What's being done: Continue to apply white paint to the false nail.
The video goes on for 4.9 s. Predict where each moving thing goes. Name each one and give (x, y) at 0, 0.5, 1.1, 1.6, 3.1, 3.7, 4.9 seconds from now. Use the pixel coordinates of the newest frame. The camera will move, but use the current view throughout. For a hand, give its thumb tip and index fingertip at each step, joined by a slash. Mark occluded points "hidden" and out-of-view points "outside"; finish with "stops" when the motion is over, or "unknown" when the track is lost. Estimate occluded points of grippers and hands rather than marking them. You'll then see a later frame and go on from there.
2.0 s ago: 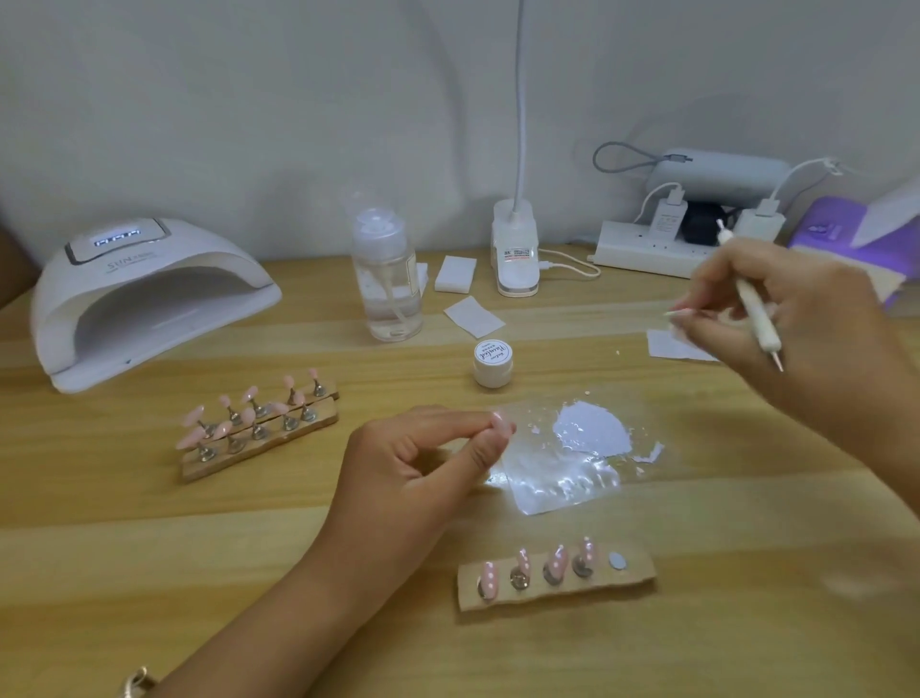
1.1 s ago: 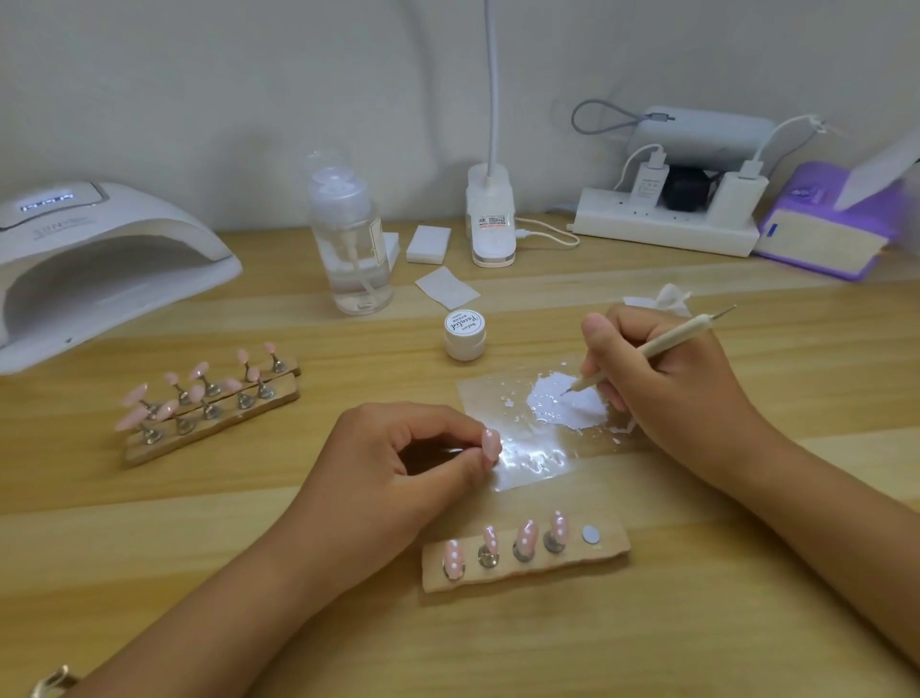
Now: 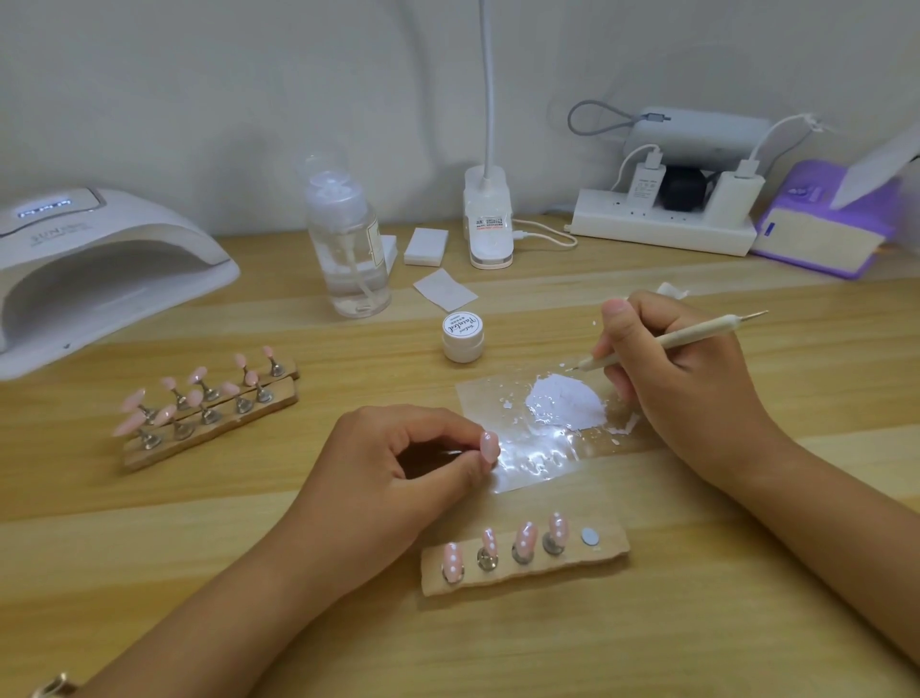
white dotting tool: (671, 340) (686, 336) (647, 383) (632, 410) (639, 393) (635, 395) (657, 379)
pink false nail on metal stand: (489, 446) (495, 449) (499, 459) (502, 464) stops
left hand: (487, 457)/(502, 452) (503, 460)/(503, 454) (508, 476)/(509, 461) (513, 470)/(520, 458) (517, 473)/(528, 466) (516, 479)/(528, 467) (512, 471)/(515, 467)
right hand: (613, 298)/(607, 361) (633, 287)/(616, 352) (539, 350)/(546, 414) (525, 373)/(536, 439) (513, 375)/(554, 437) (509, 379)/(556, 441) (541, 343)/(583, 419)

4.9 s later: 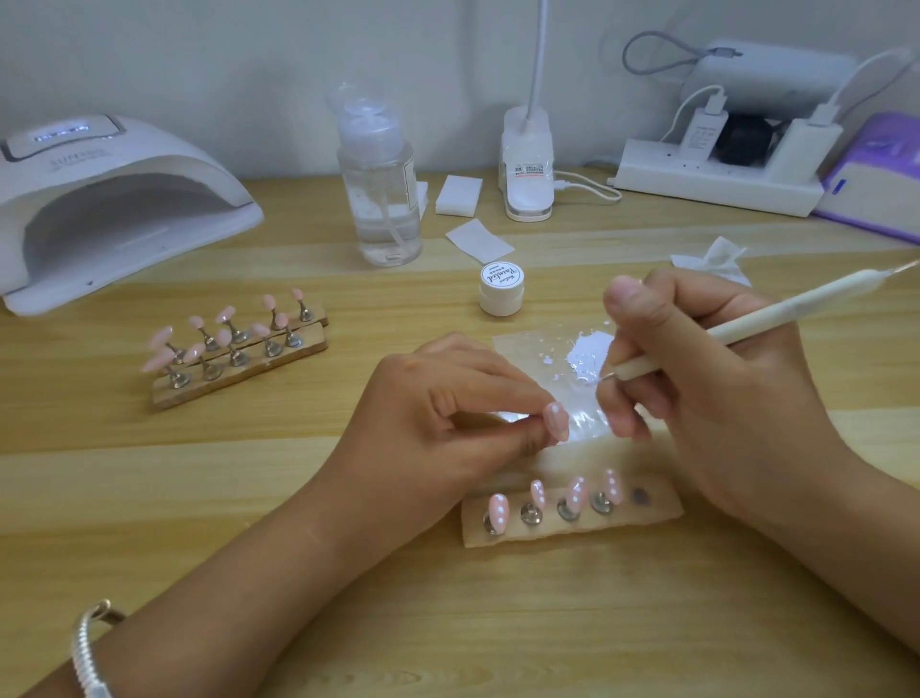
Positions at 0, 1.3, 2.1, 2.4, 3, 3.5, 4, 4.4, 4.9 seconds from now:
white dotting tool: (750, 322) (786, 275) (695, 363) (692, 364) (688, 363) (688, 363) (770, 336) (714, 312) (770, 294)
left hand: (563, 424)/(564, 420) (552, 428)/(555, 425) (545, 438)/(556, 418) stops
right hand: (610, 282)/(655, 367) (699, 218)/(659, 261) (568, 337)/(594, 402) (561, 343)/(585, 403) (558, 346)/(583, 407) (562, 345)/(582, 406) (623, 286)/(655, 357) (626, 276)/(631, 337) (691, 229)/(654, 291)

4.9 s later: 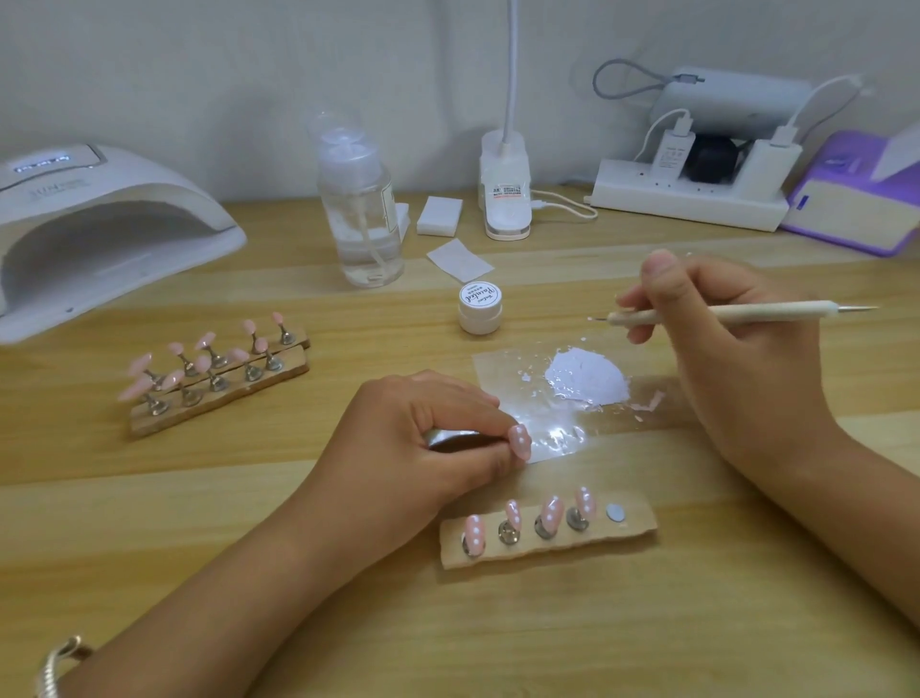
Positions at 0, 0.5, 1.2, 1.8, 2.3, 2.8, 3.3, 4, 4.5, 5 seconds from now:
white dotting tool: (730, 312) (668, 363) (652, 378) (652, 378) (652, 379) (690, 359) (677, 363) (611, 371) (710, 329) (777, 485)
pink false nail on metal stand: (519, 442) (518, 434) (518, 430) (518, 433) (518, 432) (515, 426) (509, 403) (513, 399) (589, 369) (648, 499)
left hand: (523, 454)/(532, 439) (520, 448)/(529, 434) (522, 447)/(526, 430) (521, 448)/(529, 431) (523, 448)/(530, 431) (522, 434)/(526, 433) (524, 425)/(525, 413) (518, 422)/(458, 384) (497, 362)/(492, 372) (545, 567)/(516, 500)
right hand: (654, 251)/(623, 311) (563, 322)/(566, 395) (540, 352)/(543, 411) (538, 355)/(539, 411) (540, 355)/(541, 412) (577, 315)/(588, 378) (581, 316)/(548, 334) (517, 431)/(521, 340) (588, 381)/(592, 297) (653, 525)/(656, 442)

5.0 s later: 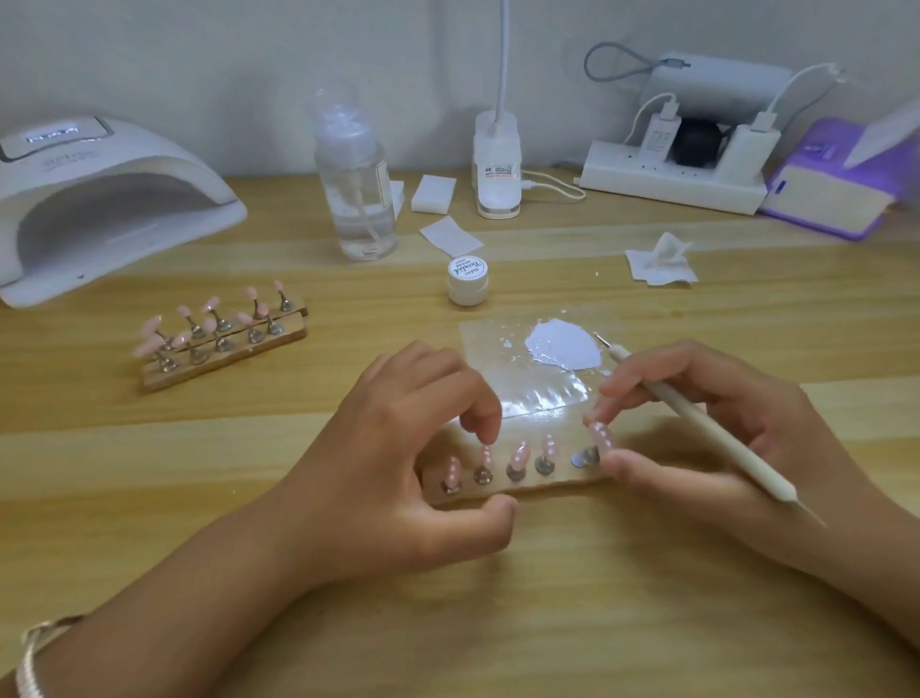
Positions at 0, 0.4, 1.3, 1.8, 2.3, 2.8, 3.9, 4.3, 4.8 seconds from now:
white dotting tool: (707, 426) (693, 435) (501, 458) (508, 462) (525, 467) (582, 449) (602, 434) (679, 435) (667, 443)
slim pink dotted false nail on metal stand: (484, 463) (486, 457) (394, 511) (424, 491) (441, 464) (450, 462) stops
pink dotted false nail on metal stand: (453, 475) (453, 475) (453, 475) (466, 461) (484, 461) (482, 467) stops
left hand: (510, 498)/(488, 443) (485, 471)/(482, 464) (399, 528)/(392, 521) (427, 500)/(428, 495) (447, 481)/(437, 481) (452, 478)/(444, 477) (490, 499)/(486, 462) (499, 496)/(492, 480) (499, 491)/(492, 478)
right hand: (604, 463)/(609, 392) (595, 464)/(598, 402) (448, 534)/(432, 449) (458, 476)/(447, 434) (479, 481)/(466, 435) (511, 491)/(516, 397) (567, 503)/(571, 391) (589, 483)/(616, 392) (588, 463)/(611, 406)

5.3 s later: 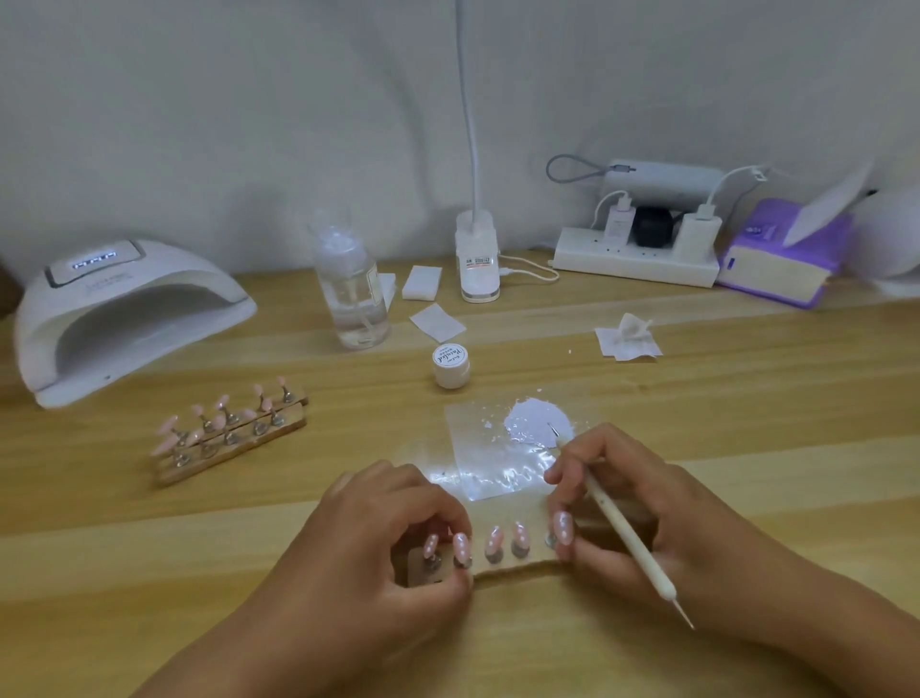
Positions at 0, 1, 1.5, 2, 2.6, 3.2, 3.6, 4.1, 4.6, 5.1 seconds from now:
white dotting tool: (621, 527) (617, 525) (619, 525) (637, 539) (681, 501) (638, 420) (697, 312) (649, 336) (668, 389) (691, 486)
pink false nail on metal stand: (562, 530) (562, 528) (562, 528) (565, 535) (574, 495) (458, 462) (417, 450) (423, 448) (479, 447) (515, 497)
crumpled white wipe: (632, 330) (632, 330) (632, 330) (632, 330) (632, 330) (632, 330) (632, 330) (632, 340) (593, 395) (558, 461)
left hand: (468, 578)/(471, 555) (524, 554)/(520, 548) (533, 538)/(524, 549) (535, 533)/(526, 547) (592, 526)/(587, 510) (496, 481)/(489, 455) (473, 483)/(449, 432) (474, 477)/(455, 440) (524, 467)/(520, 433) (577, 554)/(574, 506)
right hand: (558, 540)/(563, 493) (557, 541)/(567, 496) (558, 537)/(568, 497) (560, 533)/(583, 499) (571, 506)/(639, 447) (606, 394)/(609, 377) (659, 306)/(659, 301) (629, 345)/(622, 341) (580, 403)/(588, 373) (563, 490)/(591, 480)

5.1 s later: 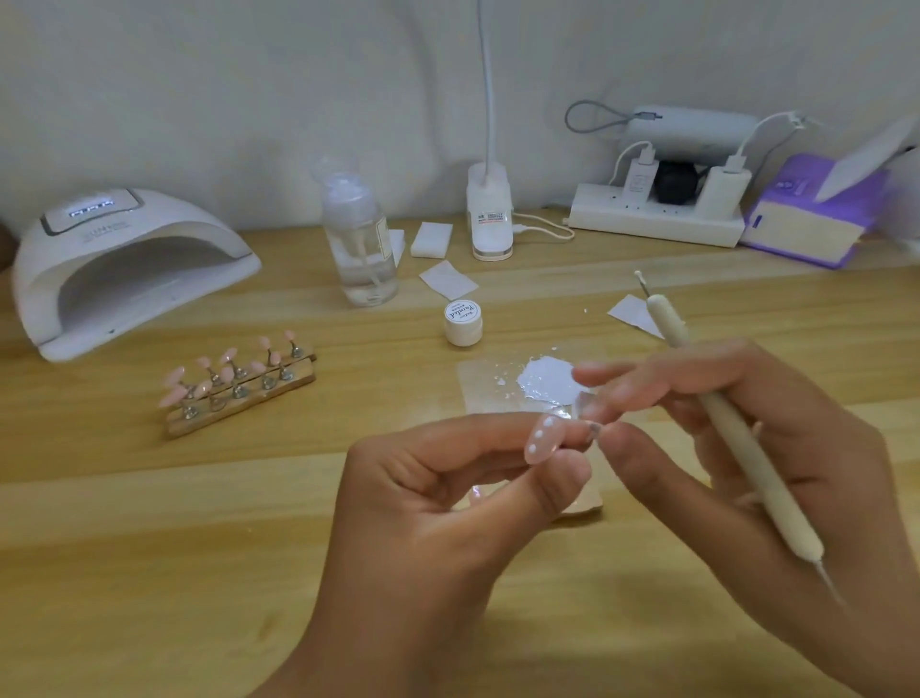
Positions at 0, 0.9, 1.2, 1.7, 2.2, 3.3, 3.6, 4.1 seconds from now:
white dotting tool: (733, 429) (768, 448) (785, 435) (790, 442) stops
pink false nail on metal stand: (543, 439) (558, 463) (563, 465) (569, 471) (573, 473) stops
crumpled white wipe: (586, 406) (630, 452) (631, 455) (636, 462) (640, 458) (647, 457) stops
left hand: (610, 496)/(607, 449) (596, 471)/(597, 476) (598, 478)/(600, 469) (605, 490)/(609, 471) (607, 492)/(611, 478) (611, 489)/(619, 492) (620, 498)/(624, 505) (613, 491)/(622, 498)
right hand: (592, 435)/(624, 424) (593, 445)/(693, 431) (593, 443)/(720, 400) (602, 450)/(723, 412) (602, 440)/(723, 403) (600, 451)/(725, 423) (602, 449)/(719, 417) (606, 448)/(700, 411)

